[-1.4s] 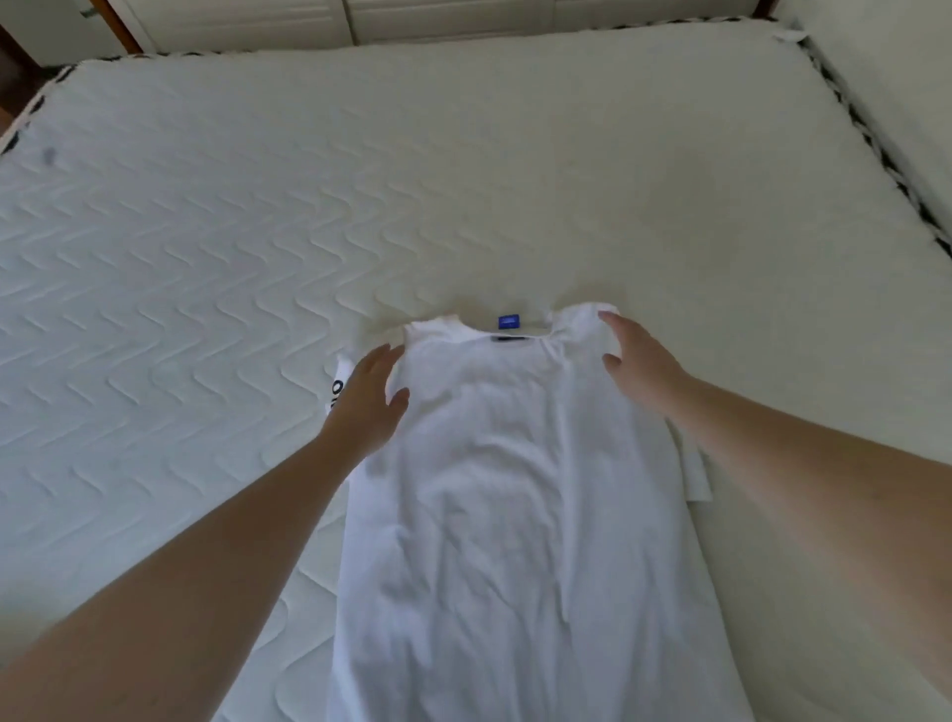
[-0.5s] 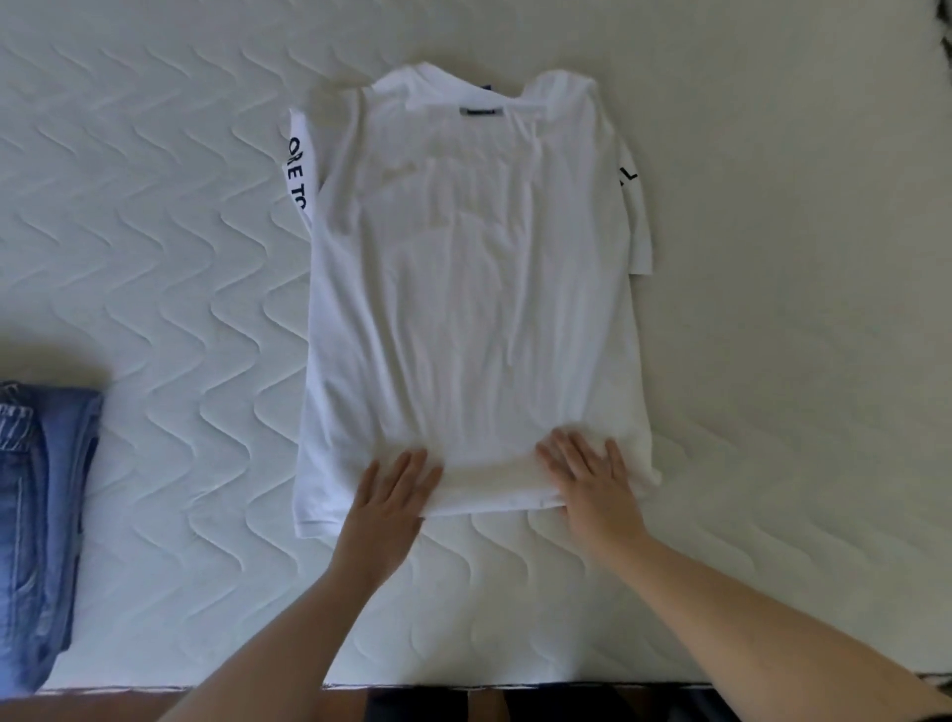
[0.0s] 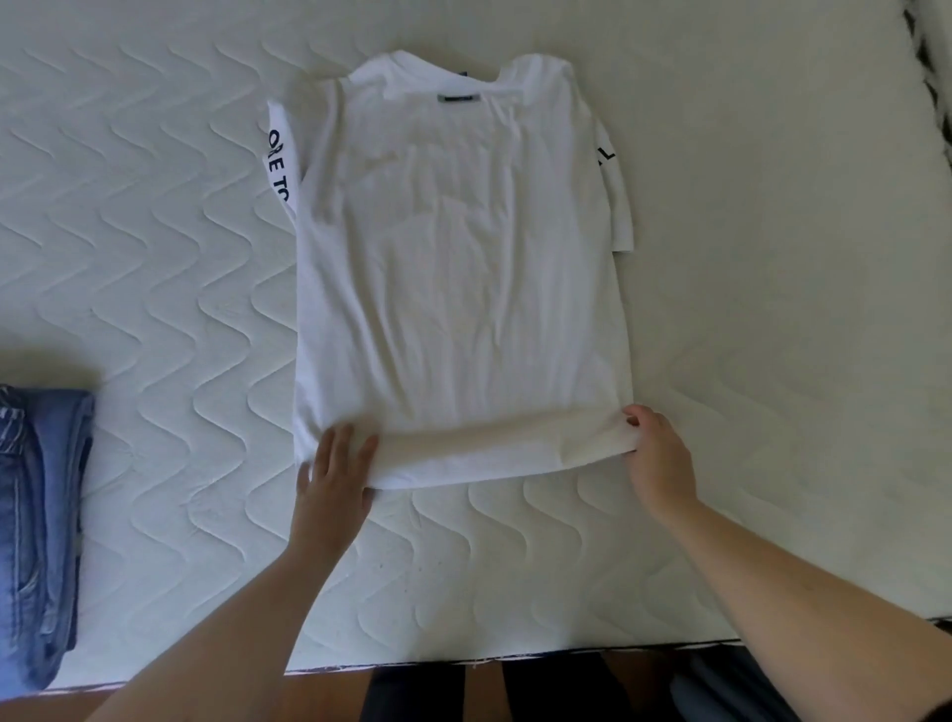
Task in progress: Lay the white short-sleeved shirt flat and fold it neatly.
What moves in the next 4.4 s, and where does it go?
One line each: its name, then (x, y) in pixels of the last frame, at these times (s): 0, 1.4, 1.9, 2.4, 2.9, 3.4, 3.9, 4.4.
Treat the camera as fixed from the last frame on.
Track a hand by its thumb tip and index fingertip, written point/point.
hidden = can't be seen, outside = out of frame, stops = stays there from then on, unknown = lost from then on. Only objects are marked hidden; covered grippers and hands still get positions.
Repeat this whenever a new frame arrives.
white short-sleeved shirt: (458, 275) (460, 300) (465, 307) (464, 316) (461, 332) (438, 237) outside outside
left hand: (364, 510)/(371, 446) (258, 519)/(265, 480) (261, 537)/(278, 509) (236, 551)/(238, 507) (160, 543)/(176, 525) outside unknown
right hand: (634, 449)/(625, 416) (683, 486)/(684, 462) (673, 489)/(671, 483) (729, 506)/(716, 476) (778, 507)/(757, 485) outside/(946, 232) unknown

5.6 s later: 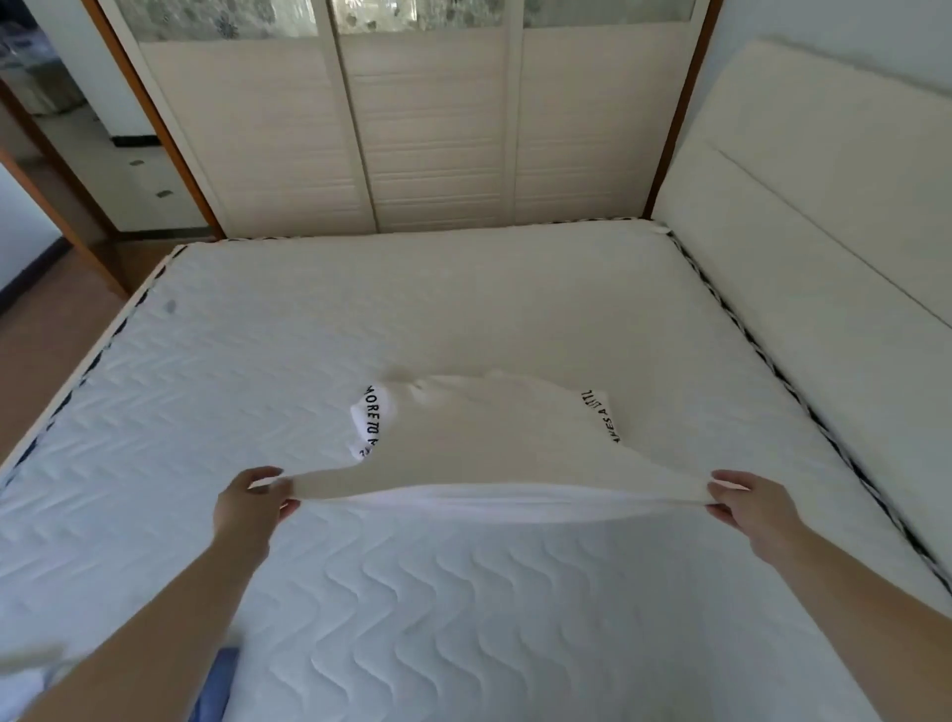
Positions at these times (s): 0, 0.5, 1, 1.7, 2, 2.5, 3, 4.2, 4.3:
white short-sleeved shirt: (491, 447) (498, 547) (509, 602) (510, 617) (513, 615) (513, 615) (513, 615) (500, 593) (498, 588)
left hand: (288, 486)/(284, 477) outside outside outside outside outside outside (371, 497)/(358, 505) (374, 497)/(361, 508)
right hand: (710, 490)/(711, 479) (717, 668)/(721, 666) outside outside outside outside outside (396, 508)/(412, 486) (396, 509)/(412, 487)

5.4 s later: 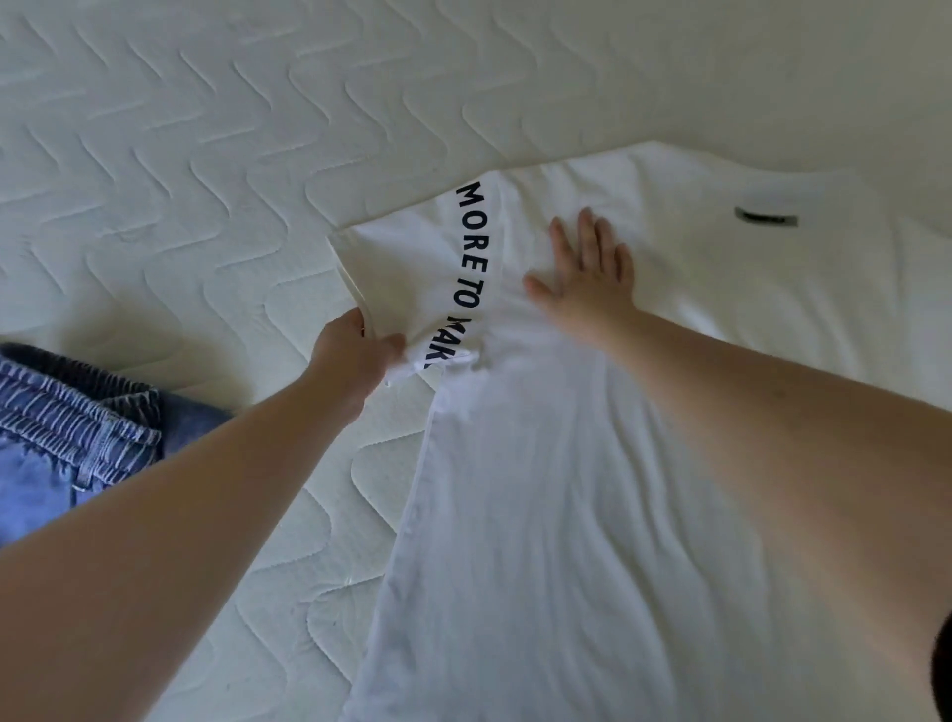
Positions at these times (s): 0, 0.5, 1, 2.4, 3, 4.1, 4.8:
white short-sleeved shirt: (699, 462) (701, 481) (709, 501) (751, 487) (760, 491) (821, 596) (801, 625)
left hand: (400, 337)/(396, 316) (398, 341)/(384, 326) (550, 331)/(588, 277) (617, 165)/(619, 173) (606, 190)/(578, 164) (492, 721)/(497, 686) outside/(466, 695)
right hand: (534, 276)/(561, 224) (546, 328)/(568, 271) (675, 187)/(598, 215) (817, 349)/(794, 363) (767, 373)/(808, 380) (513, 561)/(517, 564) outside

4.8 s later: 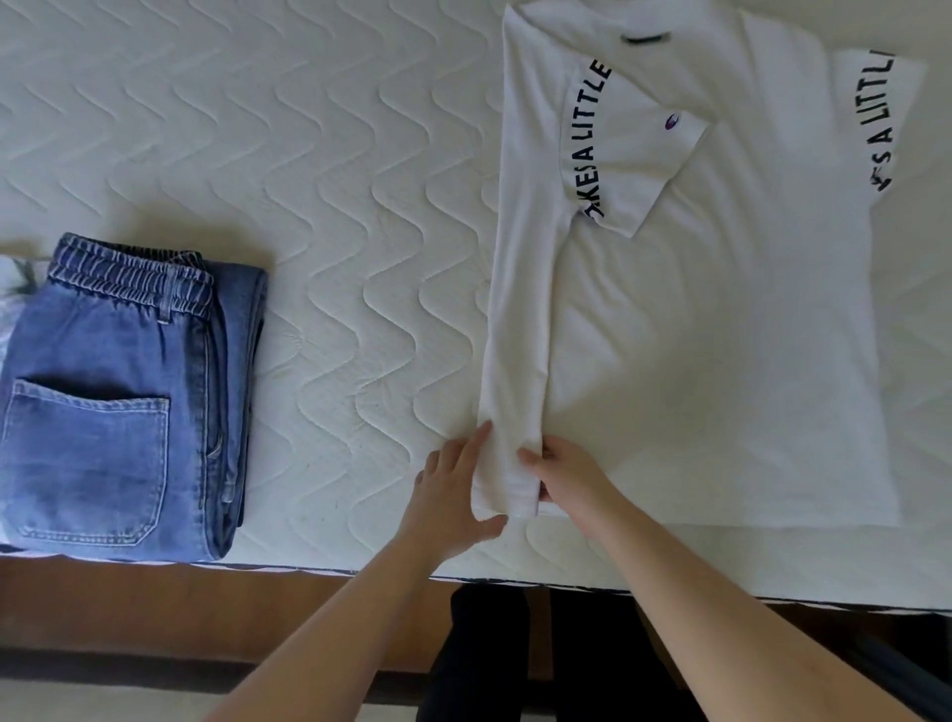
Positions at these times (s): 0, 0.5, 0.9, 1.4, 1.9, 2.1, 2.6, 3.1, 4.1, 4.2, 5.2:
left hand: (503, 516)/(484, 425) (487, 507)/(483, 453) (492, 505)/(486, 437) (525, 499)/(512, 448) (574, 329)/(558, 270) (582, 306)/(556, 257) (594, 298)/(578, 260) (522, 172)/(497, 174) (512, 162)/(504, 170) (514, 154)/(505, 168) (509, 163)/(501, 172)
right hand: (521, 453)/(513, 449) (556, 478)/(554, 482) (560, 440)/(570, 446) (565, 389)/(569, 393) (635, 208)/(645, 219) (633, 216)/(635, 213) (638, 224)/(648, 212) (615, 206)/(615, 202) (502, 44)/(525, 54) (501, 34)/(516, 37) (516, 19)/outside

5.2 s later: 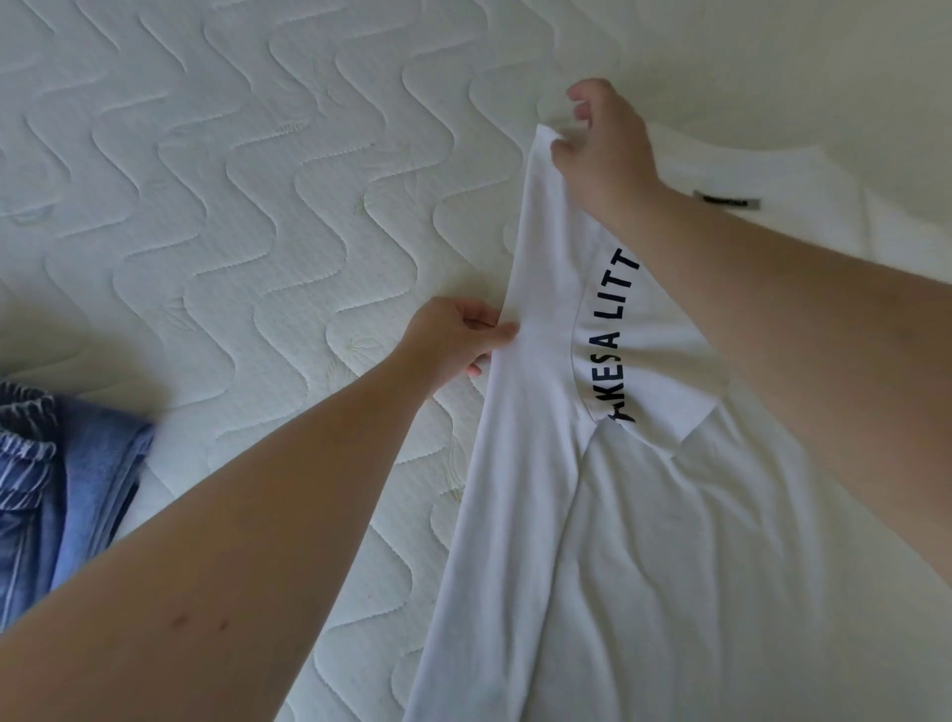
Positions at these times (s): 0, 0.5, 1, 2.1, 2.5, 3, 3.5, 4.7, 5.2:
white short-sleeved shirt: (729, 491) (715, 507) (722, 519) (719, 559) (724, 562) (724, 562) (709, 550) (734, 556) (698, 523)
left hand: (517, 328)/(505, 332) (496, 363)/(495, 366) (449, 675)/(449, 657) outside outside (836, 657)/(847, 577) (805, 626)/(878, 498) outside/(918, 285) (891, 297)/(856, 326)
right hand: (565, 143)/(574, 99) (584, 472)/(610, 443) (481, 573)/(494, 557) outside outside (930, 672)/(944, 645) outside (894, 527)/(894, 504) (919, 403)/(933, 378)

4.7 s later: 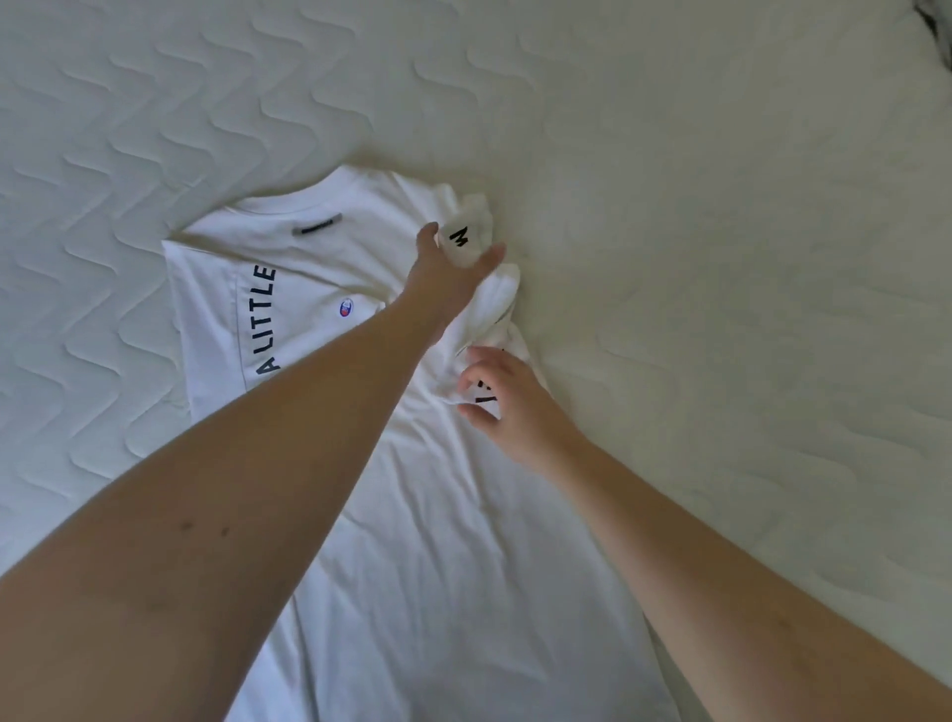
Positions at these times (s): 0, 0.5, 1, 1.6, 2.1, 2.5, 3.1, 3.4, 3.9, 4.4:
white short-sleeved shirt: (402, 476) (394, 463) (391, 459) (397, 455) (396, 458) (393, 457) (382, 456) (379, 463) (365, 477) (352, 512)
left hand: (494, 242)/(440, 229) (413, 249)/(427, 273) (427, 228)/(418, 246) (486, 209)/(473, 199) (443, 291)/(407, 296) (380, 259)/(370, 255) (318, 323)/(317, 320) (376, 368)/(363, 382) (286, 360)/(285, 357) (475, 526)/(474, 561)
right hand: (467, 405)/(464, 389) (472, 309)/(489, 284) (429, 392)/(400, 385) (532, 397)/(538, 367) (543, 408)/(558, 379) (523, 418)/(535, 368) (535, 459)/(540, 412) (541, 484)/(553, 455) (548, 580)/(556, 559) (566, 683)/(579, 655)

